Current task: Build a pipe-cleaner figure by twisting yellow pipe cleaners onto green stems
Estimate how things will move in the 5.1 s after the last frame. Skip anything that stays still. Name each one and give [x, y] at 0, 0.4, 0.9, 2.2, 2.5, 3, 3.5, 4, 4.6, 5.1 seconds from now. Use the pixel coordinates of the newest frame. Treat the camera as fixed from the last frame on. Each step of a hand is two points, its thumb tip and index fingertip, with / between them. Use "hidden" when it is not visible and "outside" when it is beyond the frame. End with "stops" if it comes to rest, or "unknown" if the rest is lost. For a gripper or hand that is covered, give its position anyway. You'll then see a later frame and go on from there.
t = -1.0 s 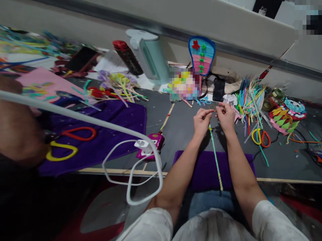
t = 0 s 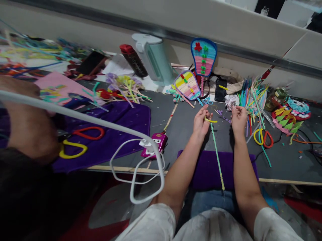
thin wire loop with yellow pipe-cleaner wraps: [212, 121] [214, 121] [218, 123] [209, 122] [209, 122] [210, 122] [212, 124] [214, 123] [218, 124] [218, 129]
left hand: [208, 109]/[207, 106] [209, 111]/[208, 107] [212, 113]/[211, 108] [209, 109]/[213, 108] [211, 110]/[215, 109] [210, 110]/[214, 108] [212, 113]/[216, 110] [213, 114]/[216, 111] [221, 122]/[219, 114] [203, 109]/[214, 110]
right hand: [234, 108]/[235, 106] [225, 111]/[223, 114] [229, 110]/[227, 115] [225, 116]/[223, 116] [225, 115]/[224, 116] [225, 115]/[224, 113] [247, 108]/[240, 110] [249, 107]/[241, 112] [229, 111]/[227, 114] [226, 116]/[225, 117]

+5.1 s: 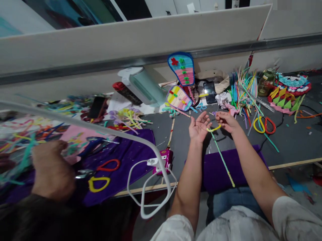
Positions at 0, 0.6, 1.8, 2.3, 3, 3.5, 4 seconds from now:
thin wire loop with yellow pipe-cleaner wraps: [214, 129] [216, 130] [219, 118] [221, 117] [225, 108] stops
left hand: [195, 115]/[206, 112] [189, 115]/[199, 110] [192, 115]/[195, 113] [195, 116]/[194, 117] [194, 115]/[196, 117] [194, 116]/[196, 118] [195, 116]/[197, 119]
right hand: [217, 114]/[217, 116] [213, 114]/[214, 116] [210, 118]/[210, 119] [210, 120]/[211, 120] [213, 116]/[212, 117] [214, 115]/[214, 117] [215, 114]/[214, 117]

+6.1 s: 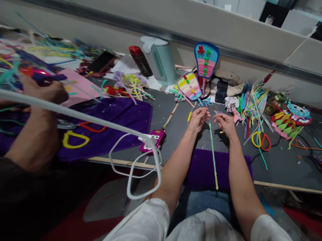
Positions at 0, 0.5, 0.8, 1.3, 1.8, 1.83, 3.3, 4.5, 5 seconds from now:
left hand: [207, 109]/[207, 110] [207, 110]/[207, 110] [207, 109]/[208, 109] [215, 114]/[213, 111] [213, 114]/[213, 111] [213, 114]/[213, 111] [221, 122]/[221, 117] [224, 125]/[223, 125] [224, 123]/[222, 124]
right hand: [216, 117]/[214, 118] [216, 117]/[214, 119] [217, 115]/[216, 116] [225, 112]/[225, 108] [224, 115]/[224, 115] [224, 115]/[224, 114] [236, 111]/[236, 111] [229, 111]/[229, 116] [230, 111]/[229, 115]

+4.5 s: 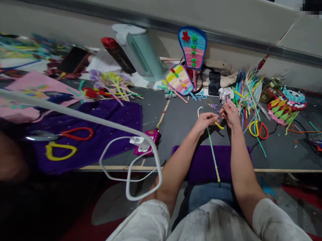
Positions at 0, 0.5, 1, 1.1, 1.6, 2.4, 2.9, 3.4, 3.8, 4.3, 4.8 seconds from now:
thin wire loop with yellow pipe-cleaner wraps: [219, 126] [219, 126] [218, 121] [217, 118] [215, 114] [215, 116] [214, 116] [211, 114] [213, 116] [214, 115] [215, 124]
left hand: [220, 118]/[218, 118] [219, 116]/[218, 117] [216, 113]/[214, 113] [213, 111]/[211, 111] [212, 109]/[211, 110] [218, 116]/[216, 111] [219, 117]/[216, 110] [217, 113]/[211, 112] [209, 109]/[209, 106] [210, 111]/[209, 106] [217, 115]/[217, 113]
right hand: [223, 103]/[224, 108] [224, 103]/[224, 107] [228, 103]/[227, 104] [225, 104]/[225, 105] [219, 108]/[220, 107] [223, 106]/[223, 105] [223, 104]/[224, 105] [216, 108]/[217, 108] [217, 108]/[217, 107] [219, 106]/[218, 106] [220, 106]/[219, 107]

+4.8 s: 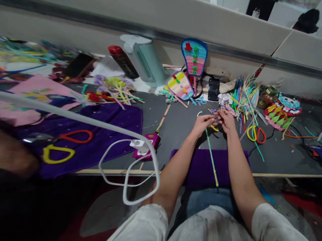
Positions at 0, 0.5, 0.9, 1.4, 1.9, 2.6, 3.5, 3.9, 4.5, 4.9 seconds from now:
thin wire loop with yellow pipe-cleaner wraps: [214, 128] [214, 129] [213, 129] [212, 123] [212, 122] [215, 129] [211, 125] [213, 122] [214, 124] [214, 125]
left hand: [216, 120]/[216, 118] [216, 121]/[217, 120] [217, 122]/[218, 120] [210, 115]/[209, 114] [203, 110]/[206, 110] [208, 112]/[208, 116] [203, 111]/[207, 113] [208, 115]/[207, 112] [211, 116]/[209, 112] [211, 117]/[210, 113]
right hand: [219, 110]/[219, 112] [219, 110]/[219, 114] [219, 111]/[219, 114] [219, 111]/[219, 110] [215, 112]/[214, 113] [210, 118]/[209, 119] [214, 114]/[211, 115] [216, 111]/[215, 112] [219, 111]/[219, 112] [219, 111]/[219, 113]

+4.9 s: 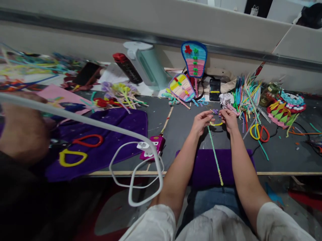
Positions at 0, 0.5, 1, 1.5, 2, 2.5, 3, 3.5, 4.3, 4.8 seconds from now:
thin wire loop with yellow pipe-cleaner wraps: [216, 125] [215, 125] [215, 124] [215, 125] [209, 126] [208, 125] [213, 128] [214, 128] [216, 124] [218, 125]
left hand: [213, 117]/[212, 113] [210, 114]/[210, 112] [212, 117]/[213, 113] [215, 121]/[215, 114] [212, 117]/[211, 112] [202, 110]/[207, 111] [203, 111]/[205, 115] [204, 112]/[205, 115] [216, 120]/[215, 117] [216, 123]/[214, 117]
right hand: [221, 111]/[221, 112] [221, 111]/[221, 114] [221, 110]/[222, 113] [238, 105]/[233, 107] [219, 112]/[218, 113] [217, 113]/[216, 115] [217, 112]/[218, 115] [218, 113]/[219, 115] [222, 110]/[222, 112] [222, 110]/[223, 115]

